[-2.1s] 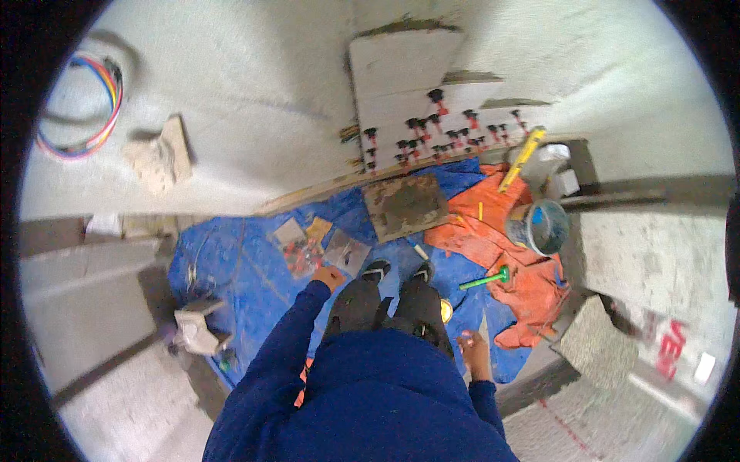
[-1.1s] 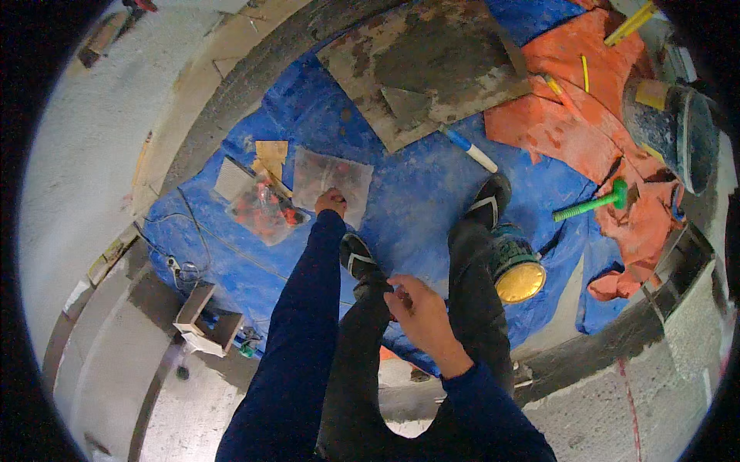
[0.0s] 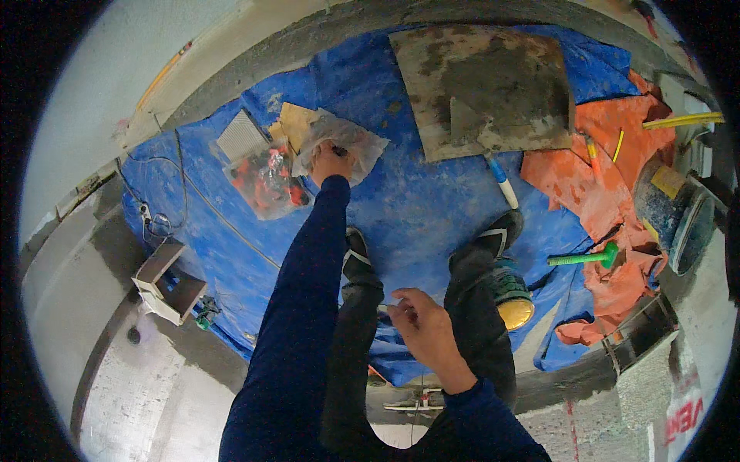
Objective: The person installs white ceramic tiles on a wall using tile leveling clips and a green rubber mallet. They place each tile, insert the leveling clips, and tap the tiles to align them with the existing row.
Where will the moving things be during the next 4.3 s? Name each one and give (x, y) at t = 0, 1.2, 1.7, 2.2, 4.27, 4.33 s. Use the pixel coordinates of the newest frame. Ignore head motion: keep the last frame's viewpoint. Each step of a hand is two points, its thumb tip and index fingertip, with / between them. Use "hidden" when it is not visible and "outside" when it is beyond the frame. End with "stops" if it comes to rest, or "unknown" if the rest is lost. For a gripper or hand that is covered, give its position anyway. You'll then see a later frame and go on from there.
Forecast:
translucent plastic bag with a few clips: (345, 146) (344, 150) (350, 168) stops
left hand: (342, 151)/(330, 142) (342, 148)/(337, 150) (295, 146)/(283, 138) (300, 139)/(296, 137) unknown
right hand: (393, 310)/(398, 295) (404, 303)/(410, 289) (398, 301)/(404, 288) (406, 306)/(412, 289) unknown

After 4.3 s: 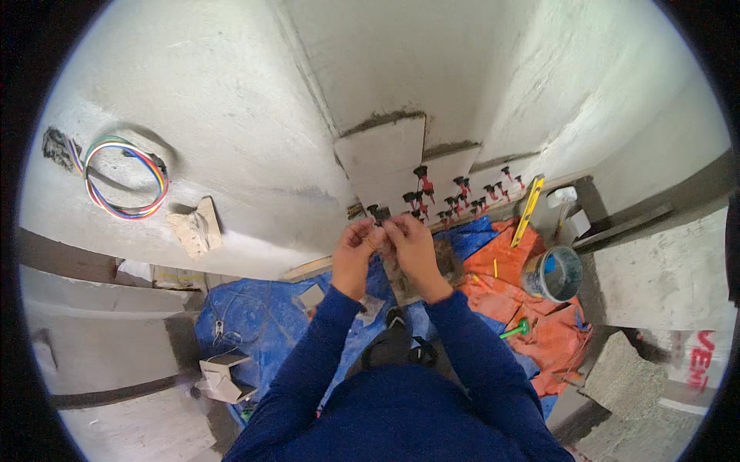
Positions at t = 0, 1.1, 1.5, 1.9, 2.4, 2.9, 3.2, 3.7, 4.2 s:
red and black tile leveling clip: (383, 217) (369, 189) stops
left hand: (379, 234)/(372, 224) (346, 273)/(348, 273) (354, 248)/(357, 249) (354, 246)/(358, 247) (362, 190)/(356, 192) (359, 183)/(352, 193) (368, 187)/(380, 189) (363, 182)/(362, 186) (354, 188)/(361, 190)
right hand: (388, 225)/(387, 227) (373, 194)/(372, 199) (373, 190)/(373, 194) (371, 199)/(380, 193) (374, 194)/(379, 195) stops

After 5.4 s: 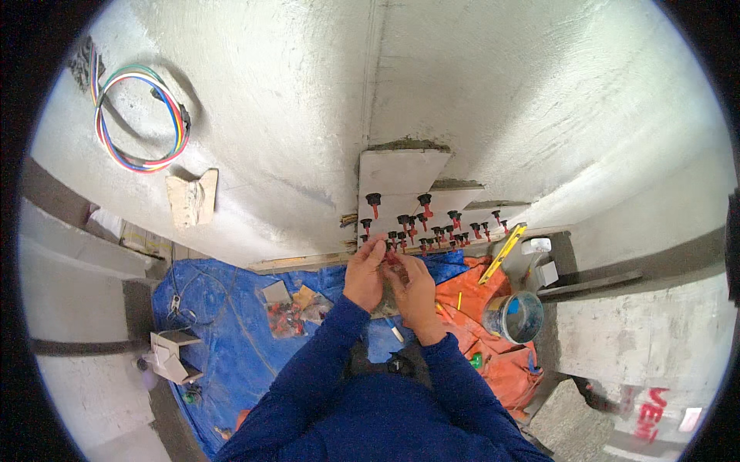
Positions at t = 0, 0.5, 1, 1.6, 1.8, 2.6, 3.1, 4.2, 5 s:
red and black tile leveling clip: (390, 259) (418, 244) (401, 206) (405, 202) stops
left hand: (381, 248)/(386, 237) (419, 252)/(414, 230) (392, 246)/(390, 240) (359, 282)/(359, 278) (362, 275)/(361, 270) (398, 205)/(404, 209) (390, 204)/(402, 206) (393, 195)/(406, 203) (398, 194)/(404, 202)
right hand: (391, 268)/(397, 255) (424, 258)/(418, 255) (402, 214)/(396, 216) (405, 211)/(399, 213) (405, 211)/(398, 213) (407, 211)/(404, 209) (405, 217)/(415, 206) (408, 207)/(409, 204) (406, 208)/(407, 209)

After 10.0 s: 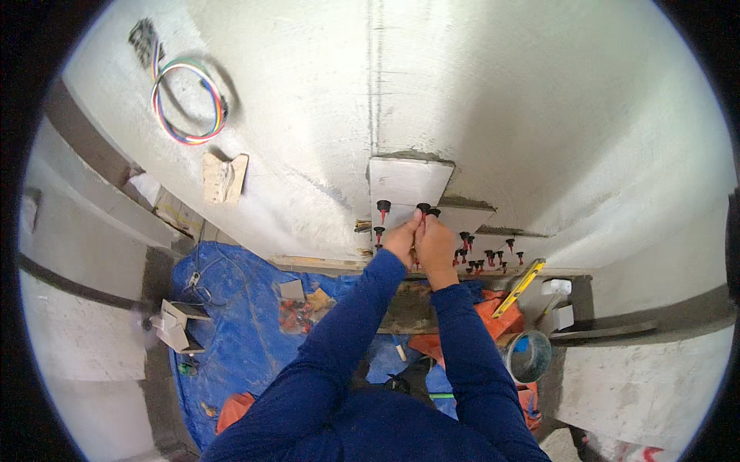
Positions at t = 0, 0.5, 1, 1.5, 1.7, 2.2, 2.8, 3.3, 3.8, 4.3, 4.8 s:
left hand: (416, 213)/(426, 218) (358, 199)/(349, 196) (379, 193)/(348, 182) (379, 191)/(345, 180) (379, 191)/(346, 181) (363, 192)/(351, 182) (373, 206)/(368, 198) (364, 183)/(358, 177) (360, 242)/(358, 241) (357, 207)/(355, 203) (349, 177)/(360, 159)
right hand: (418, 223)/(425, 225) (453, 209)/(459, 200) (449, 199)/(447, 190) (441, 198)/(439, 189) (442, 199)/(440, 189) (444, 200)/(445, 190) (453, 194)/(458, 190) (468, 170)/(473, 166) (484, 363)/(491, 359) (482, 342)/(484, 340) (460, 330)/(460, 326)

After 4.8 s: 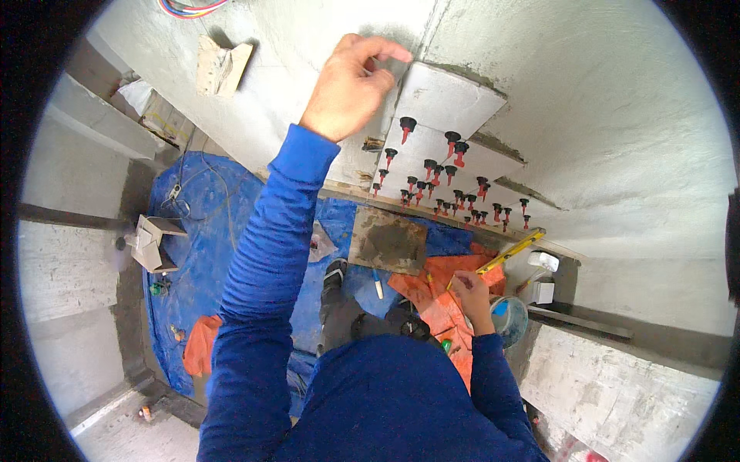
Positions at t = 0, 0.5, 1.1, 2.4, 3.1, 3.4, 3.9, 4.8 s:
left hand: (382, 77)/(401, 60) (377, 141)/(372, 132) (395, 128)/(386, 114) (400, 122)/(393, 113) (397, 119)/(393, 113) (398, 119)/(393, 113) (398, 119)/(394, 113) (391, 128)/(405, 139)
right hand: (454, 281)/(455, 277) (516, 149)/(522, 141) (516, 110)/(521, 96) (512, 107)/(517, 100) (512, 103)/(516, 97) (512, 104)/(516, 98) (512, 103)/(516, 98) (395, 144)/(407, 156)

